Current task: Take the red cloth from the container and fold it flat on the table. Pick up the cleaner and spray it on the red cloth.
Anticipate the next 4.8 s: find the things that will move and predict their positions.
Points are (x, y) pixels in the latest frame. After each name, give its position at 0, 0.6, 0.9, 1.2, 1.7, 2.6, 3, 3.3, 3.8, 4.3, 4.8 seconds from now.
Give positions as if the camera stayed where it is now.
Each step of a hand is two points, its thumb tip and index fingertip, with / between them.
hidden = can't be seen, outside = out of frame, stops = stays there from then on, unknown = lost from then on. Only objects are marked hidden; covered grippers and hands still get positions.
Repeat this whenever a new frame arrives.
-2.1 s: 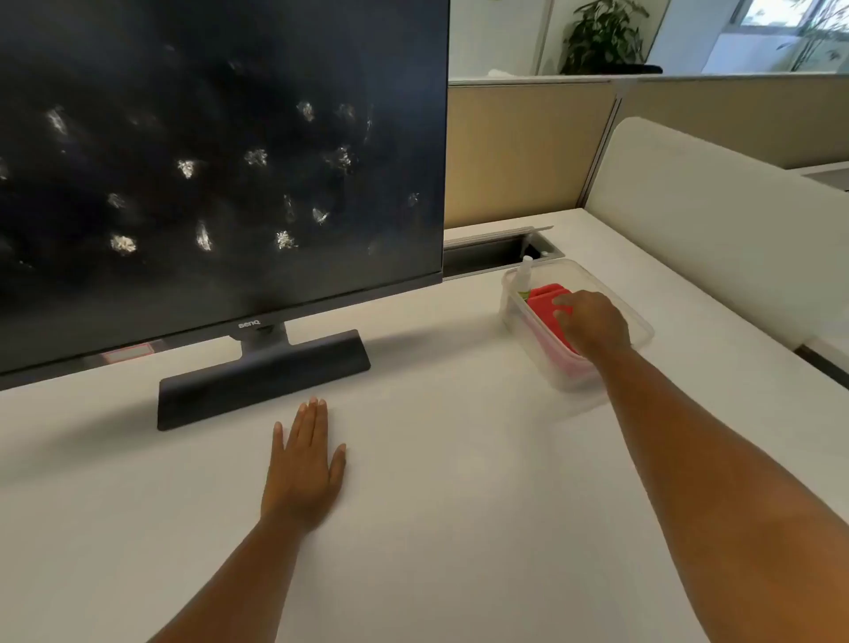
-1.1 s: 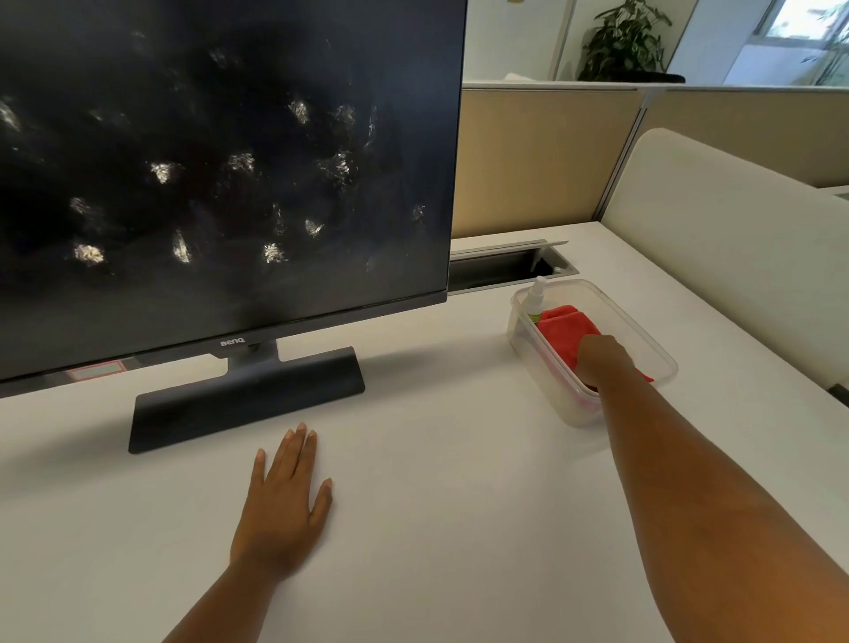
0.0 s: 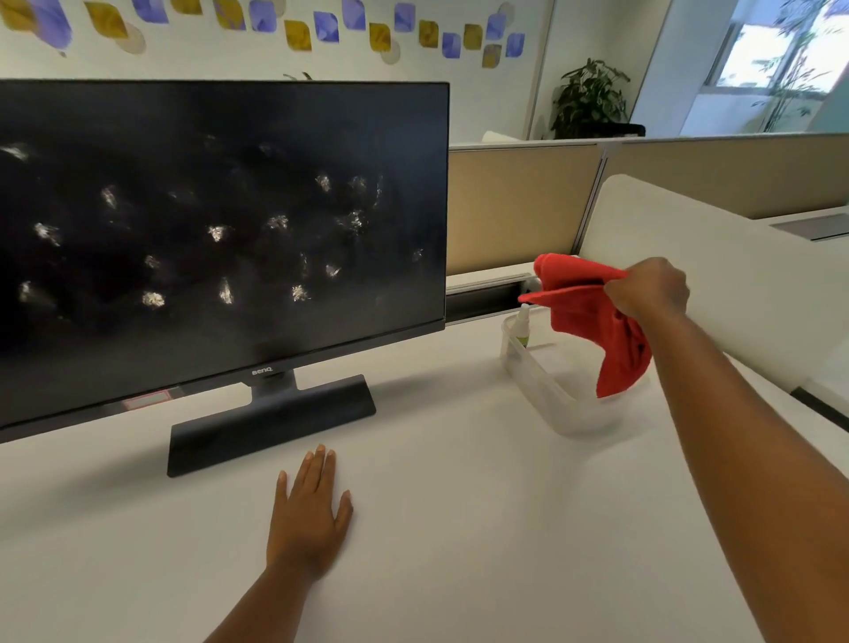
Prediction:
red cloth: (600, 314) (459, 391) (375, 456) (317, 453) (312, 415) (356, 521) (357, 516) (369, 511) (360, 515) stops
small white spray bottle with green label: (521, 329) (521, 329) (521, 329) (521, 329) (521, 329) (521, 329) (521, 329) (521, 329) (521, 329) (528, 323) (532, 295)
left hand: (345, 484)/(326, 443) (361, 394)/(336, 349) (331, 404)/(327, 393) (289, 400)/(291, 393) (225, 393)/(245, 368) (319, 520)/(299, 477) (331, 510)/(301, 467) (329, 490)/(298, 449) (335, 492)/(302, 447) (333, 492)/(302, 446) (329, 500)/(302, 445)
right hand: (619, 285)/(629, 281) (470, 345)/(451, 348) (392, 405)/(370, 401) (350, 434)/(348, 412) (368, 361)/(357, 352) (371, 499)/(377, 461) (363, 497)/(379, 445) (391, 440)/(393, 416) (519, 321)/(538, 316) (526, 312)/(532, 320) (526, 283)/(530, 270)

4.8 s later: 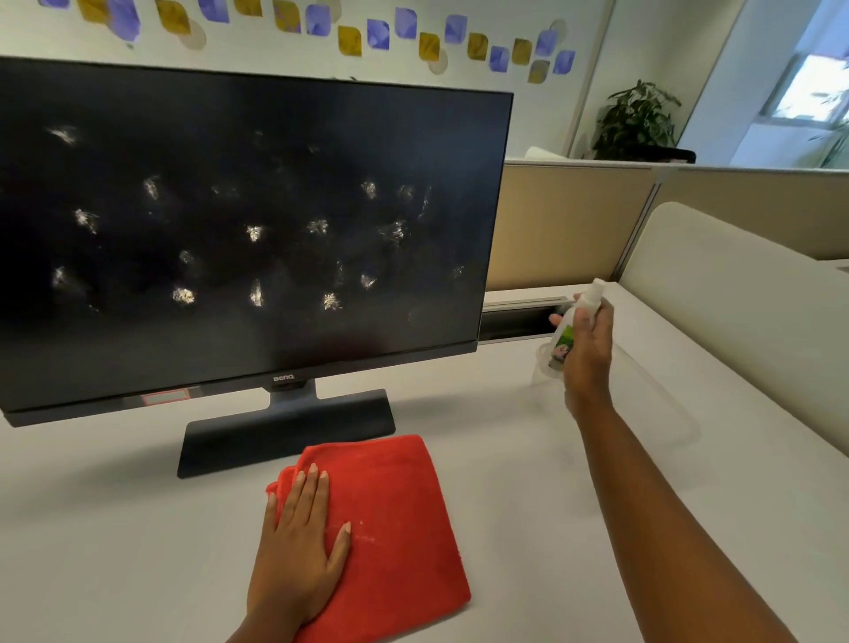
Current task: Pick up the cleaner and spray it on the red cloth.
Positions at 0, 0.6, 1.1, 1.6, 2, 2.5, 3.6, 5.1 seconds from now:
small white spray bottle with green label: (574, 327) (414, 465) (384, 502) (383, 526) (390, 526) (348, 500) (388, 545) (389, 547)
left hand: (341, 533)/(316, 463) (323, 528)/(291, 476) (305, 556)/(275, 497) (304, 556)/(285, 497) (302, 558)/(285, 497) (301, 553)/(284, 495) (315, 614)/(290, 508) (315, 638)/(293, 516)
right hand: (573, 316)/(577, 301) (410, 414)/(385, 408) (381, 455)/(354, 447) (355, 484)/(361, 462) (357, 502)/(371, 445) (345, 499)/(331, 455) (383, 552)/(374, 499) (390, 551)/(374, 501)

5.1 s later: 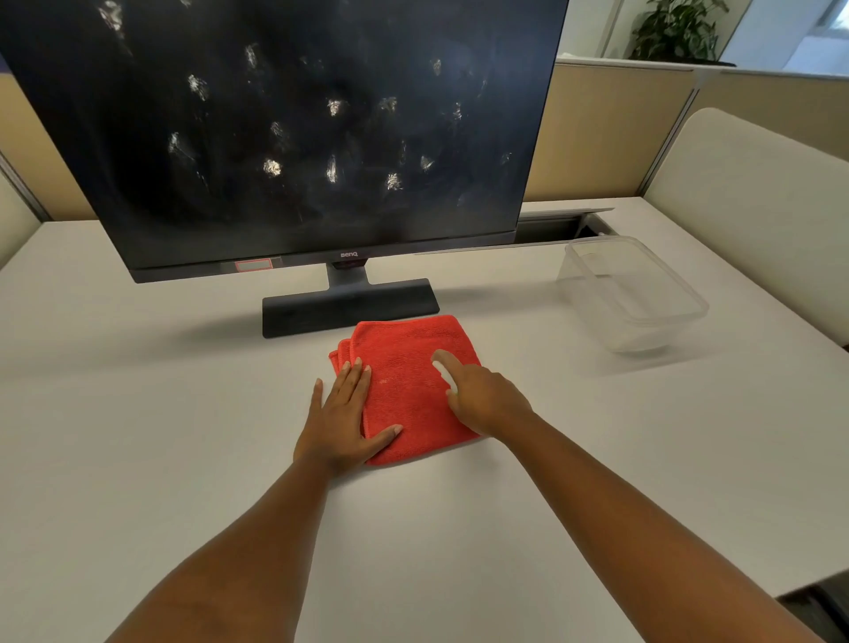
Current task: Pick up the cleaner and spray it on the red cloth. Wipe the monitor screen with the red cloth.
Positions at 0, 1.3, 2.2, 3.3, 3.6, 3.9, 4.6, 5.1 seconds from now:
red cloth: (411, 388) (411, 388) (421, 386) (347, 243) (299, 73) outside (192, 33) (198, 66)
small white spray bottle with green label: (448, 378) (503, 301) stops
left hand: (401, 426)/(367, 360) (389, 409)/(365, 358) (384, 406)/(360, 356) (185, 298)/(168, 251) (92, 145)/(33, 65) outside outside outside
right hand: (449, 383)/(433, 348) (491, 299)/(503, 276) (461, 355)/(478, 351) (353, 239)/(361, 224) (279, 95)/(309, 74) (181, 61)/outside (100, 42)/outside (125, 82)/outside

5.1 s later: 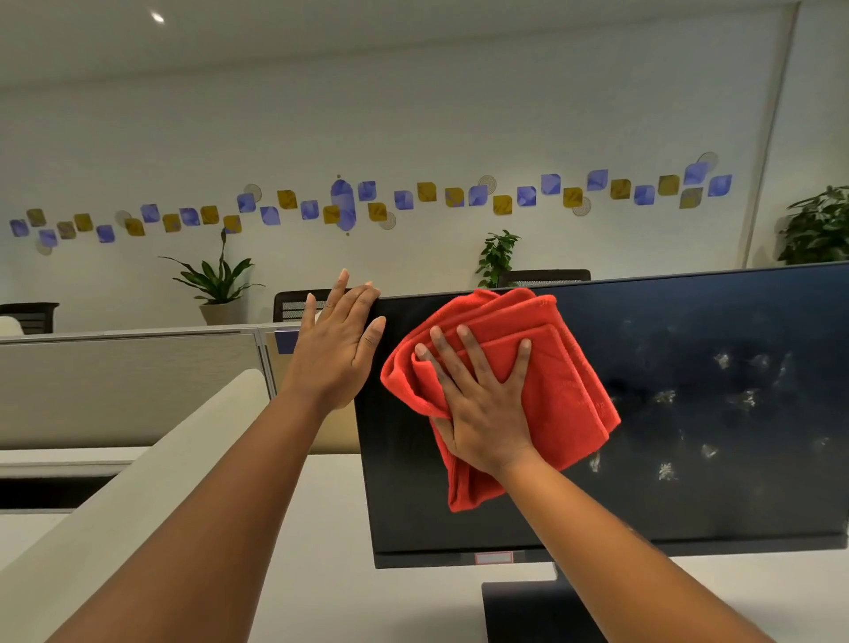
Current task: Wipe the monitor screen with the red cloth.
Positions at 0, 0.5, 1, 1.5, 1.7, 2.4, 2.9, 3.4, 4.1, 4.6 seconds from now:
red cloth: (499, 390) (483, 370) (485, 387) (458, 411) (472, 481) (446, 404) (465, 438) (647, 370) (531, 405) (666, 379)
left hand: (377, 317)/(374, 281) (369, 311)/(373, 282) (371, 309)/(374, 282) (371, 310)/(372, 284) (374, 318)/(375, 282) (378, 311)/(378, 286) (420, 315)/(410, 277) (416, 313)/(411, 282) (410, 316)/(402, 285) (423, 315)/(414, 283)
right hand: (425, 395)/(423, 334) (404, 361)/(416, 310) (411, 391)/(419, 332) (387, 425)/(381, 369) (409, 508)/(392, 455) (376, 432)/(362, 380) (399, 454)/(381, 406) (570, 338)/(601, 291) (461, 413)/(453, 358) (574, 346)/(602, 298)

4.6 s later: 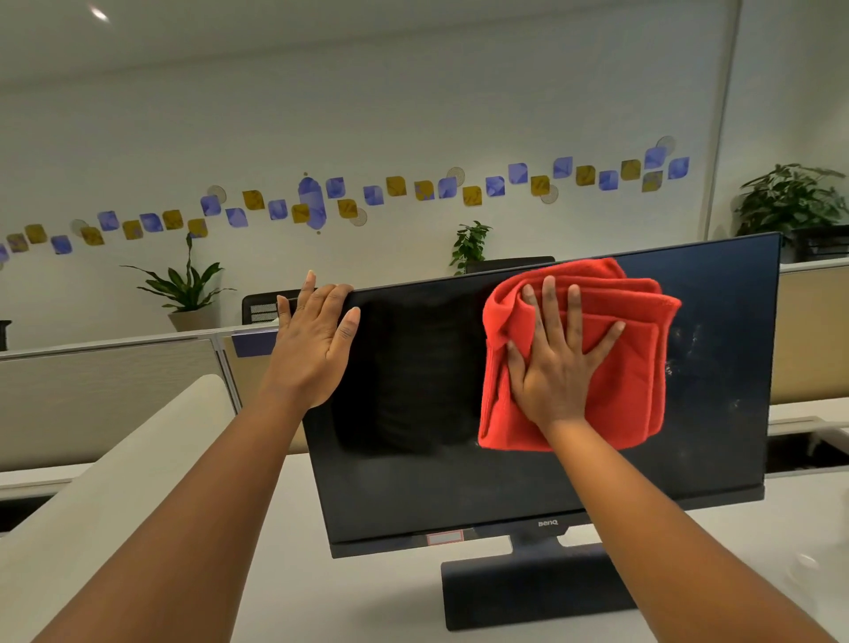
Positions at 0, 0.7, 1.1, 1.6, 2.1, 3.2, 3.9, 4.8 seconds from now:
red cloth: (577, 357) (509, 372) (580, 348) (746, 335) (681, 334) (616, 381) (562, 388) (735, 363)
left hand: (351, 310)/(347, 279) (378, 301)/(355, 267) (466, 295)/(445, 255) (466, 291)/(450, 262) (467, 295)/(448, 262) (478, 310)/(448, 254) stops
right hand: (504, 331)/(527, 284) (445, 371)/(438, 326) (512, 338)/(517, 287) (705, 283)/(751, 260) (573, 324)/(655, 279) (553, 384)/(567, 331) (504, 397)/(506, 344) (686, 340)/(736, 313)

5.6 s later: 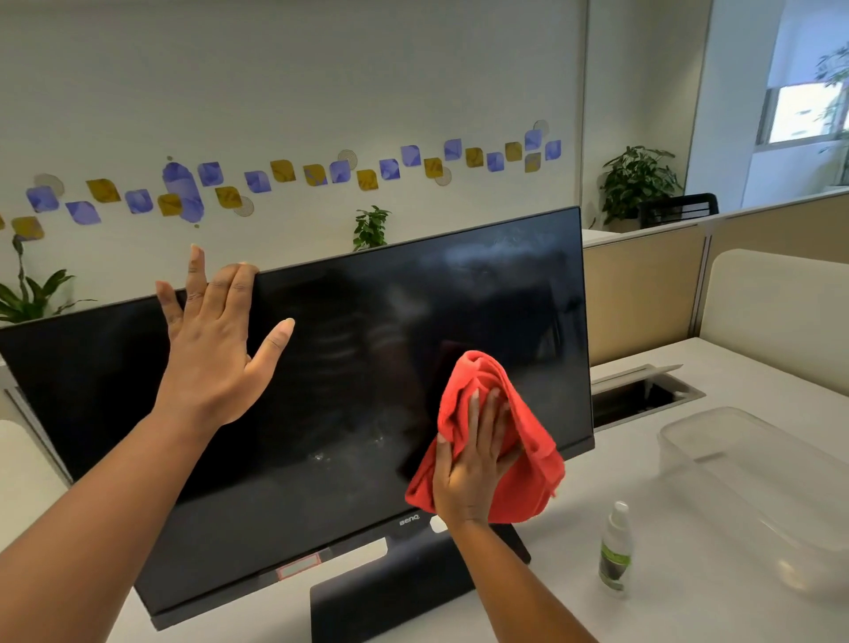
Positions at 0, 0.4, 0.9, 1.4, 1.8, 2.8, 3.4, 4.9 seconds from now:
red cloth: (488, 443) (550, 397) (354, 446) (416, 476) (407, 412) (559, 264) (540, 404) (482, 306)
left hand: (287, 315)/(249, 257) (288, 315)/(249, 254) (287, 313)/(246, 259) (283, 311)/(247, 256) (285, 311)/(248, 257) (374, 274)/(342, 232) (377, 278)/(344, 229) (367, 287)/(338, 230)
right hand: (455, 423)/(496, 388) (505, 355)/(547, 336) (280, 464)/(284, 405) (371, 497)/(363, 442) (341, 431)/(340, 376) (516, 244)/(537, 204) (500, 384)/(536, 347) (415, 286)/(436, 239)

